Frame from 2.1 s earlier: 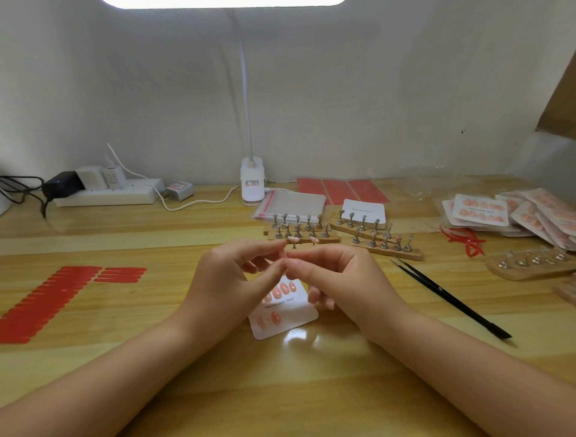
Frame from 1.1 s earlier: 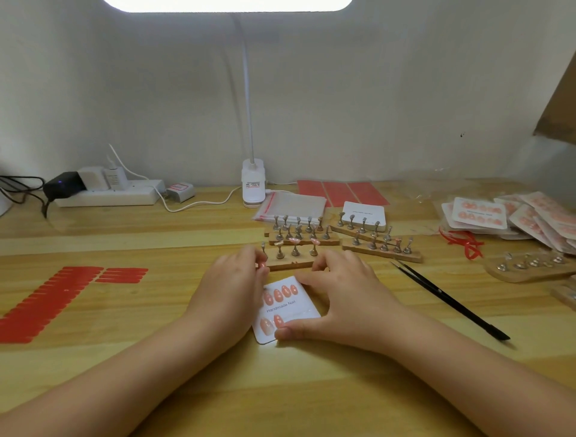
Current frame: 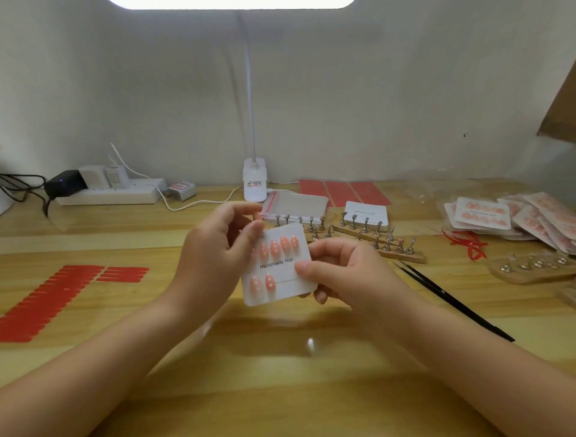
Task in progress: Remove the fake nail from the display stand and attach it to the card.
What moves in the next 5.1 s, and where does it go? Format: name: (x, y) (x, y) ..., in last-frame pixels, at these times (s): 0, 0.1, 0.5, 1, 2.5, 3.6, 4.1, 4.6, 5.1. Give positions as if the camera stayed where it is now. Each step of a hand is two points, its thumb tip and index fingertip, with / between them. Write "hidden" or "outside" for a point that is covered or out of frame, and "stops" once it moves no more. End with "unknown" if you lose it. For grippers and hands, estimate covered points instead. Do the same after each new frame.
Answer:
white nail display card: (277, 264) (281, 252) (314, 189) (302, 182) (293, 195) (296, 298) stops
oval wooden nail stand: (292, 260) (292, 260) (292, 260) (292, 260) (292, 260) (292, 260) (292, 260) (301, 271) (289, 258)
pink fake nail: (257, 217) (254, 206) (271, 191) (281, 196) (296, 212) (298, 305) stops
pink fake nail: (297, 241) (297, 241) (297, 241) (297, 241) (297, 241) (297, 241) (297, 241) (321, 248) (325, 239)
metal nail holder peg: (298, 251) (298, 251) (298, 251) (298, 251) (298, 251) (298, 251) (298, 251) (321, 256) (329, 246)
left hand: (258, 221)/(266, 209) (253, 209)/(258, 193) (267, 197)/(269, 173) (271, 194)/(265, 189) (266, 192)/(276, 208) (286, 279)/(266, 275) (265, 265)/(254, 223) (296, 292)/(281, 231) (268, 259)/(252, 226)
right hand: (295, 271)/(290, 263) (301, 260)/(297, 254) (328, 208)/(322, 200) (316, 200)/(311, 192) (317, 212)/(311, 201) (317, 260)/(318, 241) (323, 256)/(318, 262) (321, 256)/(317, 261) (330, 247)/(325, 250)

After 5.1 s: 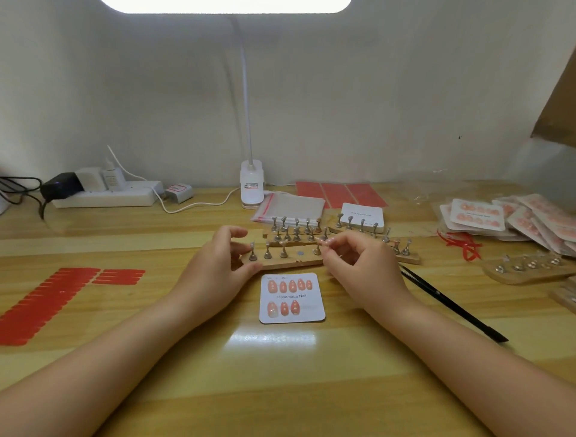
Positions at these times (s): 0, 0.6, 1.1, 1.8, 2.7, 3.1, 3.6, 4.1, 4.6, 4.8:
pink fake nail: (320, 241) (294, 262) (295, 266) (258, 243) (262, 242) (283, 259) (292, 260) (275, 264) (275, 274) (275, 269)
metal nail holder peg: (325, 248) hidden hidden (310, 248) (300, 252) stops
left hand: (264, 261)/(249, 227) (292, 269)/(291, 255) (290, 266)/(290, 261) (253, 233)/(263, 239) (261, 236)/(269, 244) (284, 258)/(286, 278) (295, 276)/(292, 256) (281, 272)/(275, 259) (278, 277)/(277, 270) (278, 274)/(279, 261)
right hand: (325, 249)/(321, 251) (302, 270)/(291, 262) (299, 275)/(292, 269) (305, 252)/(303, 256) (299, 250)/(301, 261) (285, 270)/(278, 266) (292, 263)/(290, 276) (300, 319)/(307, 278) (298, 327)/(299, 269) (296, 326)/(299, 259)

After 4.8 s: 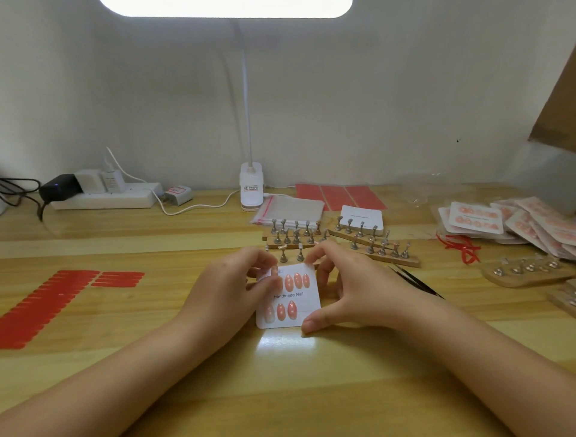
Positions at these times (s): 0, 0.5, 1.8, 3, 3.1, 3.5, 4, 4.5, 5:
white nail display card: (288, 296) (278, 259) (293, 212) (290, 214) (288, 220) (291, 227) (291, 242) (293, 265) (293, 303)
pink fake nail: (292, 310) (282, 272) hidden (291, 230) (290, 235) (297, 243) (298, 256) (301, 276) (298, 310)
pink fake nail: (275, 271) (259, 233) (290, 224) (303, 233) (302, 237) (308, 241) (310, 253) (312, 275) (308, 309)
left hand: (278, 276)/(279, 264) (265, 242)/(259, 222) (283, 226)/(285, 215) (276, 213)/(261, 197) (273, 227)/(281, 229) (283, 241)/(289, 243) (288, 255)/(287, 253) (292, 272)/(276, 226) (282, 265)/(267, 243)
right hand: (296, 329)/(299, 262) (304, 262)/(300, 252) (317, 223)/(317, 215) (320, 227)/(318, 216) (320, 229)/(317, 218) (306, 246)/(301, 242) (306, 250)/(301, 259) (309, 265)/(314, 279) (330, 260)/(330, 267)

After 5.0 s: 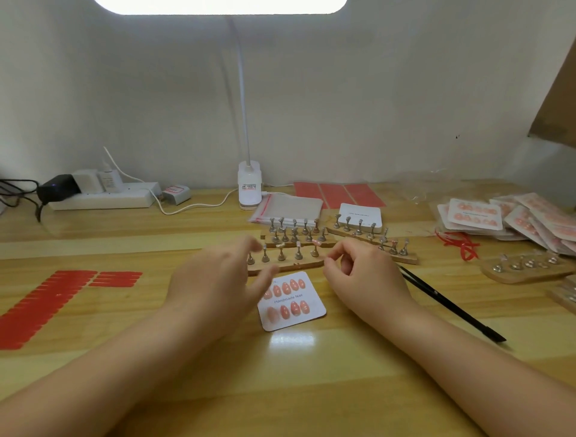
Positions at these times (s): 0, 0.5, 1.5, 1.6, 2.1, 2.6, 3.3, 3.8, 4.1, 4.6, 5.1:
pink fake nail: (317, 243) (325, 244) (325, 238) (316, 244) (292, 264) (290, 268) (281, 261) (282, 258) (236, 227) (255, 242) (257, 244)
metal nail holder peg: (315, 252) (323, 251) (329, 243) (320, 250) hidden hidden (288, 270) (288, 267) (297, 270) (331, 213) (313, 245)
left hand: (280, 263)/(264, 241) (267, 270)/(259, 222) (259, 262)/(245, 221) (266, 260)/(254, 221) (287, 272)/(289, 262) (283, 267)/(292, 262) (273, 258)/(289, 263) (273, 252)/(288, 259) (227, 226)/(241, 227) (253, 240)/(259, 243) (257, 243)/(261, 246)
right hand: (328, 258)/(328, 265) (321, 251)/(318, 251) (325, 242)/(324, 245) (316, 249)/(312, 247) (296, 273)/(291, 268) (294, 274)/(293, 268) (293, 275)/(288, 269) (292, 274)/(288, 271) (298, 277)/(294, 275) (327, 218)/(328, 221) (313, 238)/(312, 245)

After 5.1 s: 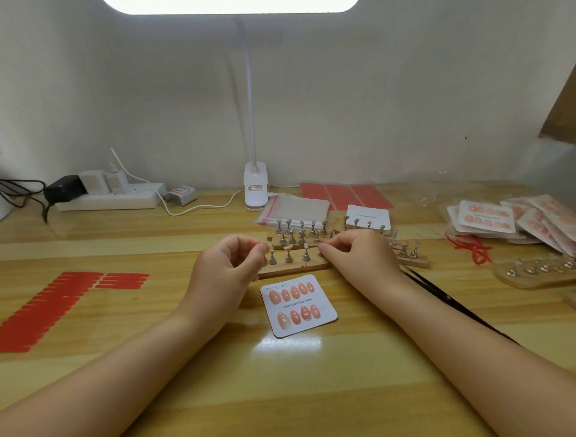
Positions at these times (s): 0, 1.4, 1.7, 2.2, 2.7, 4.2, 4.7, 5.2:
white nail display card: (299, 305) (299, 305) (299, 305) (299, 305) (299, 305) (299, 305) (304, 290) (327, 254)
pink fake nail: (306, 313) (306, 313) (306, 313) (306, 313) (306, 313) (306, 313) (313, 302) (328, 272)
pink fake nail: (315, 311) (315, 311) (315, 311) (315, 311) (315, 311) (315, 311) (324, 299) (338, 274)
pink fake nail: (265, 247) (284, 251) (287, 252) (289, 258) (288, 257) (272, 261) (273, 248) (295, 261)
left hand: (265, 246)/(269, 249) (280, 246)/(287, 246) (283, 255)/(295, 251) (286, 263)/(296, 261) (285, 263)/(293, 257) (268, 257)/(275, 260) (264, 246)/(276, 248) (292, 263)/(297, 252)
right hand: (320, 241)/(319, 247) (290, 256)/(291, 261) (286, 259)/(285, 271) (293, 270)/(292, 279) (293, 265)/(294, 276) (301, 318)/(306, 275) (305, 313)/(324, 268) (319, 292)/(321, 266)

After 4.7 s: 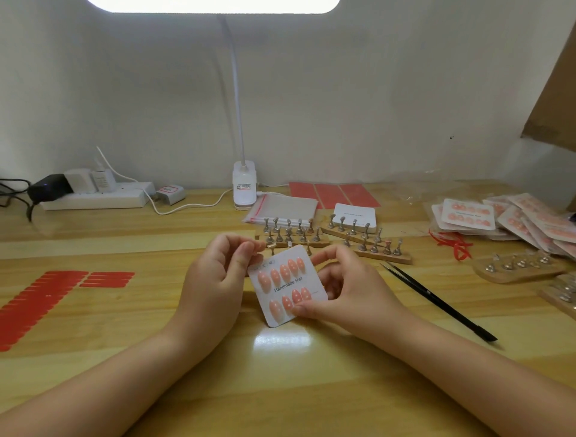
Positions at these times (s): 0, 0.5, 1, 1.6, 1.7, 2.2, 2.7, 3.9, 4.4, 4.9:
white nail display card: (287, 286) (309, 250) (287, 262) (275, 250) (275, 249) (276, 246) (278, 244) (288, 246) (291, 262) (290, 287)
pink fake nail: (296, 297) (310, 268) (285, 274) hidden hidden hidden hidden (290, 261) (295, 277) (292, 298)
pink fake nail: (306, 295) (320, 270) (295, 276) (282, 265) (283, 264) hidden hidden (300, 262) (305, 277) (301, 299)
pink fake nail: (257, 245) (278, 258) (279, 259) (279, 249) (278, 249) (289, 264) (293, 269) (309, 263) (313, 274) (308, 298)
left hand: (249, 243)/(260, 245) (275, 259)/(280, 248) (273, 261)/(279, 253) (274, 253)/(276, 243) (274, 254)/(275, 247) (288, 263)/(278, 268) (290, 266)/(285, 265) (270, 252)/(267, 244) (281, 272)/(272, 230) (282, 268)/(265, 257)
right hand: (289, 309)/(308, 264) (302, 288)/(304, 262) (298, 294)/(278, 272) (294, 274)/(273, 263) (294, 273)/(275, 261) (296, 271)/(276, 258) (301, 268)/(281, 257) (315, 252)/(291, 258) (310, 274)/(313, 287) (308, 280)/(325, 296)

